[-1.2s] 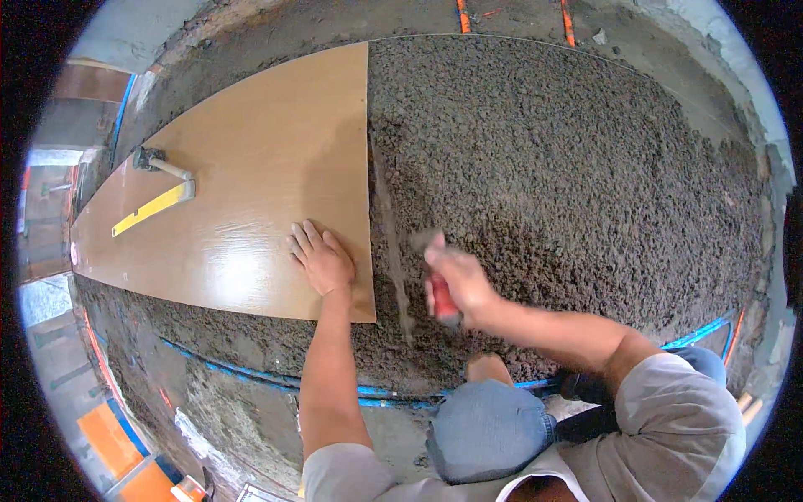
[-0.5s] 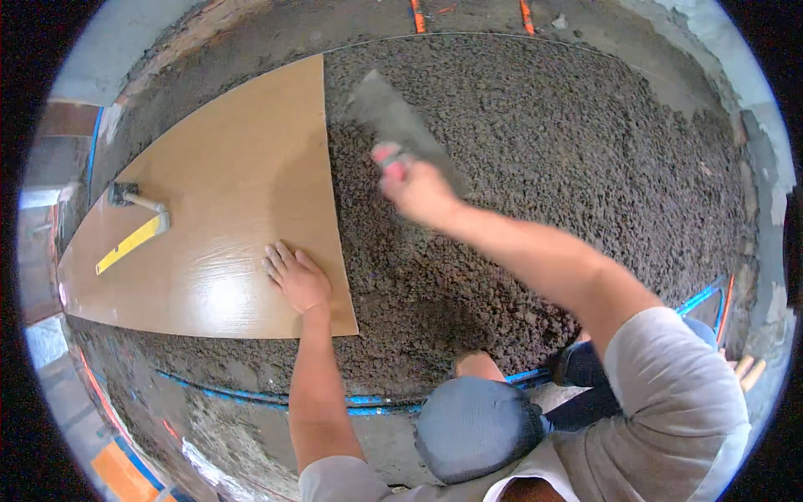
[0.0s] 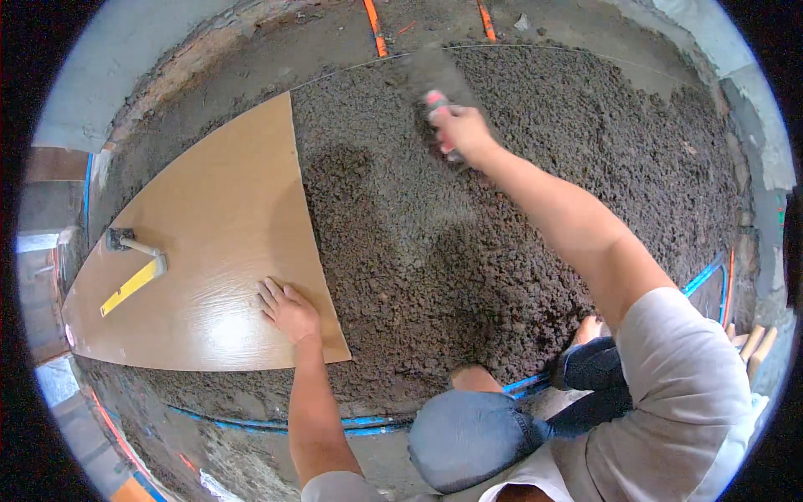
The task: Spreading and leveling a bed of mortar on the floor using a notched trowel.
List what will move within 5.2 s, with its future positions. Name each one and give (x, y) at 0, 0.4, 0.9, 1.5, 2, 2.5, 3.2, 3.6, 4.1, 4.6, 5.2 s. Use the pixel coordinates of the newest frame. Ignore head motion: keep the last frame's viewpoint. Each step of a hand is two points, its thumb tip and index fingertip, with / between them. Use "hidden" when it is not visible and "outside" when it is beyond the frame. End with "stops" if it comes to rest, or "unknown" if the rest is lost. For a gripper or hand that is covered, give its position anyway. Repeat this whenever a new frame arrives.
notched trowel with red handle: (442, 105) (467, 104) (365, 120) (519, 91) (597, 99) (615, 98) (632, 99) (640, 122) (611, 102) (602, 80) (640, 116)
right hand: (432, 115)/(434, 124) (448, 130)/(460, 125) (351, 157)/(358, 149) (504, 99)/(504, 112) (583, 112)/(586, 126) (613, 115)/(613, 125) (627, 114)/(630, 118) (628, 127)/(626, 135) (610, 120)/(607, 129) (595, 88)/(593, 103) (637, 127)/(636, 131)

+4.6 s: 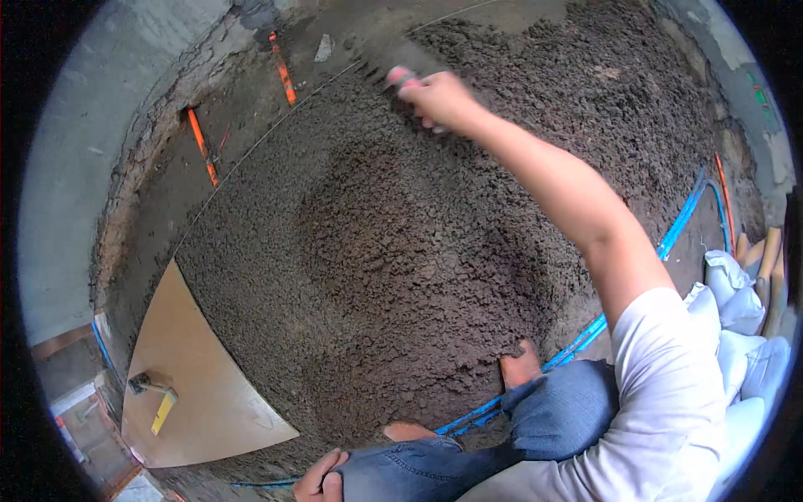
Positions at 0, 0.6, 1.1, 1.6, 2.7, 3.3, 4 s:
notched trowel with red handle: (412, 73) (502, 76) (426, 254) (355, 341) (331, 394) (398, 393) (404, 286)
left hand: (334, 471)/(337, 454) (336, 475)/(338, 461) (340, 501)/(343, 487) outside outside outside (343, 494)/(348, 481)
right hand: (403, 93)/(417, 109) (500, 98)/(509, 98) (449, 281)/(453, 269) (395, 352)/(386, 340) (361, 415)/(368, 401) (433, 402)/(430, 388) (416, 335)/(424, 321)

